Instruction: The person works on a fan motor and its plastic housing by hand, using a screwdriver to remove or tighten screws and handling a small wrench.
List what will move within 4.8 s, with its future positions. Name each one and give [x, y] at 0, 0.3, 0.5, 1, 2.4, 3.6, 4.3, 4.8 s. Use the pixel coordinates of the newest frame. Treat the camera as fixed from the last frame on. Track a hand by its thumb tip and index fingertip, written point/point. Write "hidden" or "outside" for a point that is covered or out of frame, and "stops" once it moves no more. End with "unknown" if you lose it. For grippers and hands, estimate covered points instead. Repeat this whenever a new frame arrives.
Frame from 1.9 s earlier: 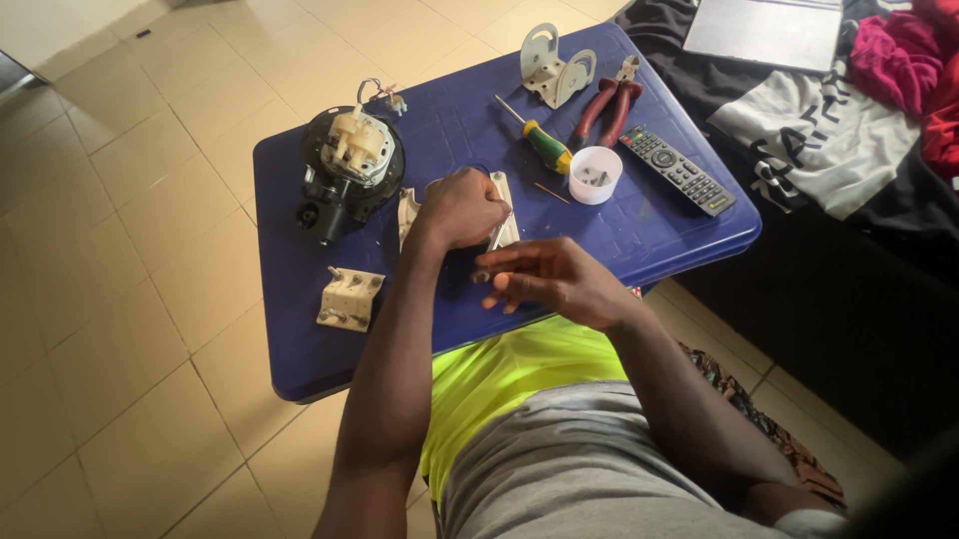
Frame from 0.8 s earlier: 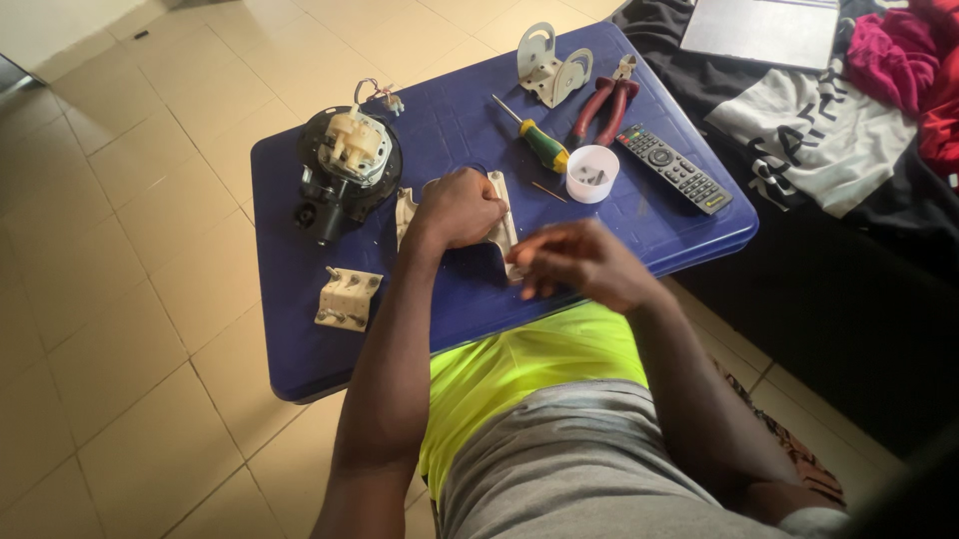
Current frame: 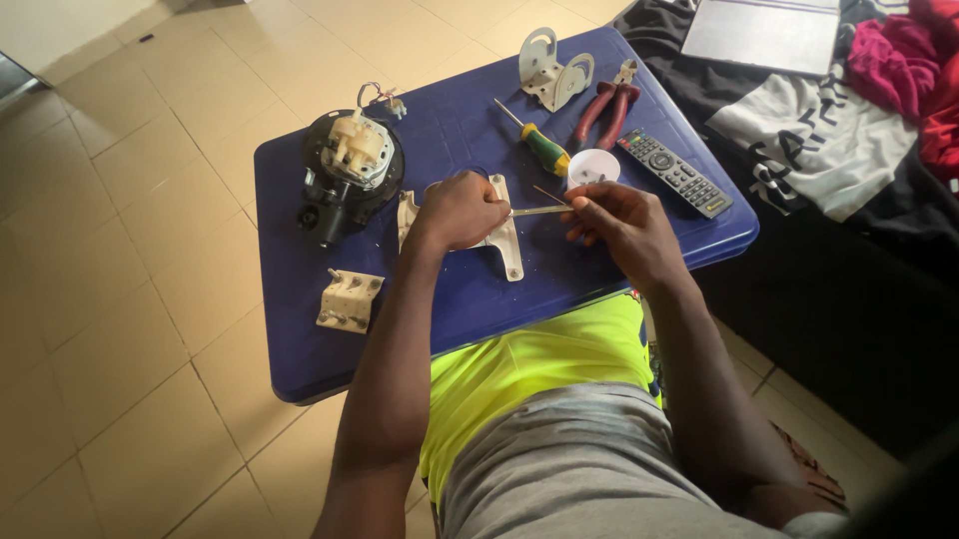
small silver wrench: [548, 210] [526, 235] [490, 246] [545, 214] [546, 213] [548, 210] [490, 241] [547, 210]
right hand: [578, 201]/[567, 200] [545, 242]/[533, 245] [502, 280]/[485, 273] [568, 209]/[564, 212] [573, 210]/[563, 213] [577, 200]/[569, 204] [502, 277]/[483, 259] [576, 207]/[565, 207]

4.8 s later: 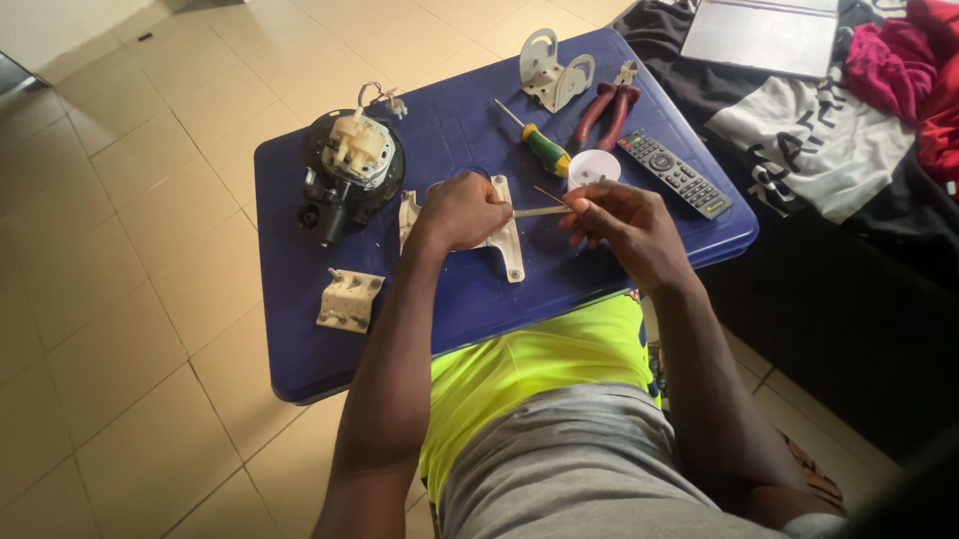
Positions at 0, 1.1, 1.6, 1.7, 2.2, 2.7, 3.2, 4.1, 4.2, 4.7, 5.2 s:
small silver wrench: [548, 211] [540, 222] [541, 231] [530, 239] [519, 235] [550, 218] [505, 242] [544, 227] [531, 234] [520, 231] [551, 221]
right hand: [577, 208]/[566, 208] [559, 227]/[550, 228] [564, 225]/[558, 238] [549, 241]/[539, 250] [534, 248]/[521, 251] [577, 207]/[569, 212] [512, 263]/[497, 264] [568, 219]/[557, 229] [555, 234]/[542, 247] [541, 232]/[525, 243] [579, 209]/[573, 224]

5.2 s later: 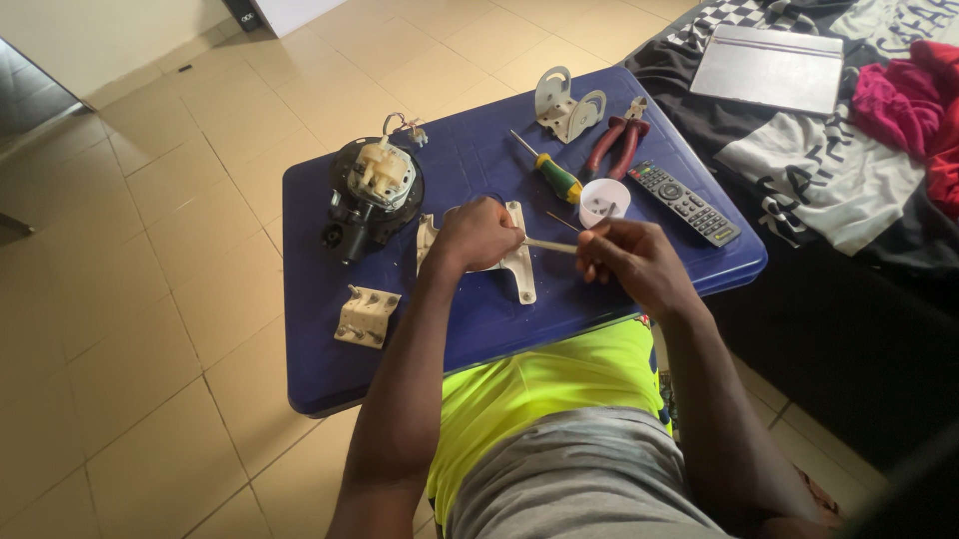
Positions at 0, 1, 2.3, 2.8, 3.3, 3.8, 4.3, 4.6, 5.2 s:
small silver wrench: [559, 247] [561, 236] [560, 236] [540, 260] [511, 259] [558, 240] [520, 269] [514, 265] [559, 236]
right hand: [585, 236]/[579, 250] [591, 225]/[583, 230] [593, 225]/[580, 225] [561, 261]/[549, 272] [531, 285]/[512, 272] [587, 230]/[576, 236] [535, 278]/[525, 286] [520, 279]/[514, 286] [582, 232]/[579, 233]

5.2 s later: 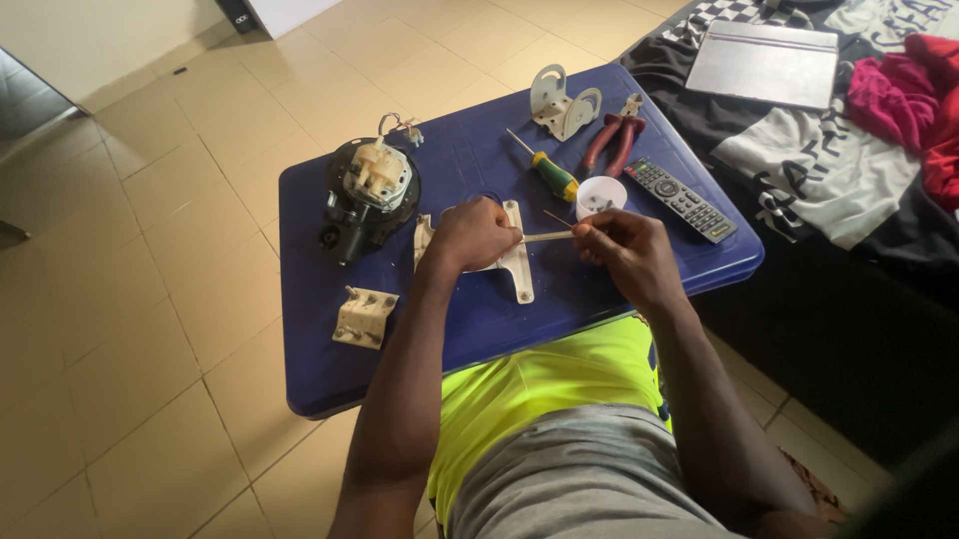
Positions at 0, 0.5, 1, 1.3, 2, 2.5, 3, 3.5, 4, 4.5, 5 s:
small silver wrench: [556, 235] [512, 267] [554, 238] [555, 240] [511, 264] [546, 247] [555, 240] [507, 264] [549, 243] [555, 239] [511, 266]
right hand: [579, 230]/[577, 231] [513, 294]/[507, 299] [573, 234]/[575, 243] [575, 236]/[577, 238] [518, 285]/[507, 290] [563, 244]/[556, 258] [580, 241]/[570, 234] [513, 297]/[502, 288] [566, 242]/[559, 249] [581, 240]/[575, 232] [512, 300]/[503, 298]

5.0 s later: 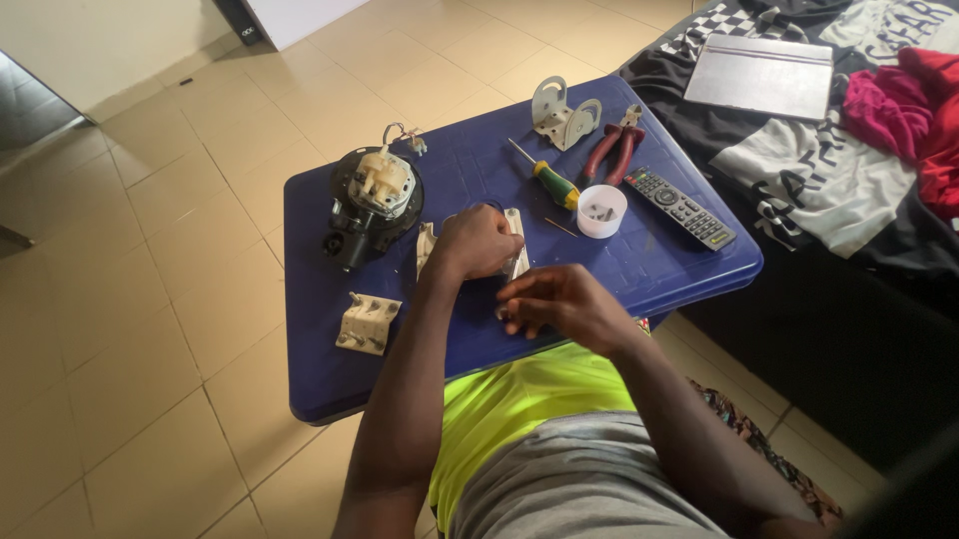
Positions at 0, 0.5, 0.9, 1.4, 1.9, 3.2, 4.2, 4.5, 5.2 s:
small silver wrench: [512, 273] [539, 260] [557, 245] [538, 266] [515, 268] [507, 273] [558, 243] [553, 260] [530, 268]
right hand: [514, 306]/[505, 304] [558, 268]/[548, 274] [585, 243]/[577, 240] [551, 287]/[542, 289] [527, 298]/[515, 295] [513, 306]/[499, 293] [580, 244]/[572, 233] [577, 267]/[573, 262] [546, 287]/[531, 285]

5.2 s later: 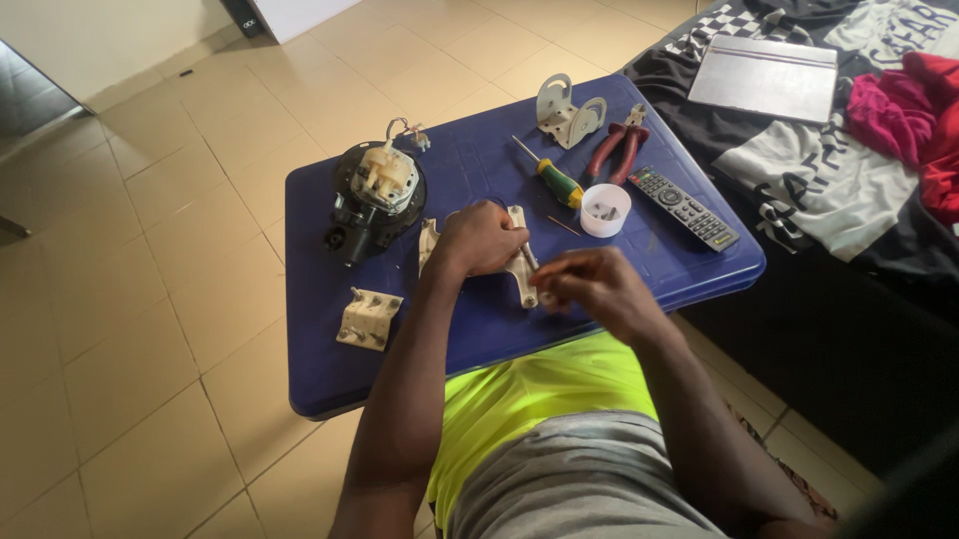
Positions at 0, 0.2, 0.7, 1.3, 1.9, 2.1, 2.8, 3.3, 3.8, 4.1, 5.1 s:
small silver wrench: [535, 266] [557, 250] [562, 248] [515, 270] [561, 243] [561, 243] [546, 270] [542, 263] [563, 240] [553, 264] [557, 258]
right hand: [551, 286]/[535, 283] [587, 255]/[569, 256] [590, 252]/[580, 244] [520, 302]/[512, 299] [585, 237]/[576, 243] [587, 241]/[579, 233] [563, 286]/[557, 279] [563, 281]/[549, 277] [592, 240]/[584, 231] [574, 276]/[568, 270] [581, 262]/[575, 259]

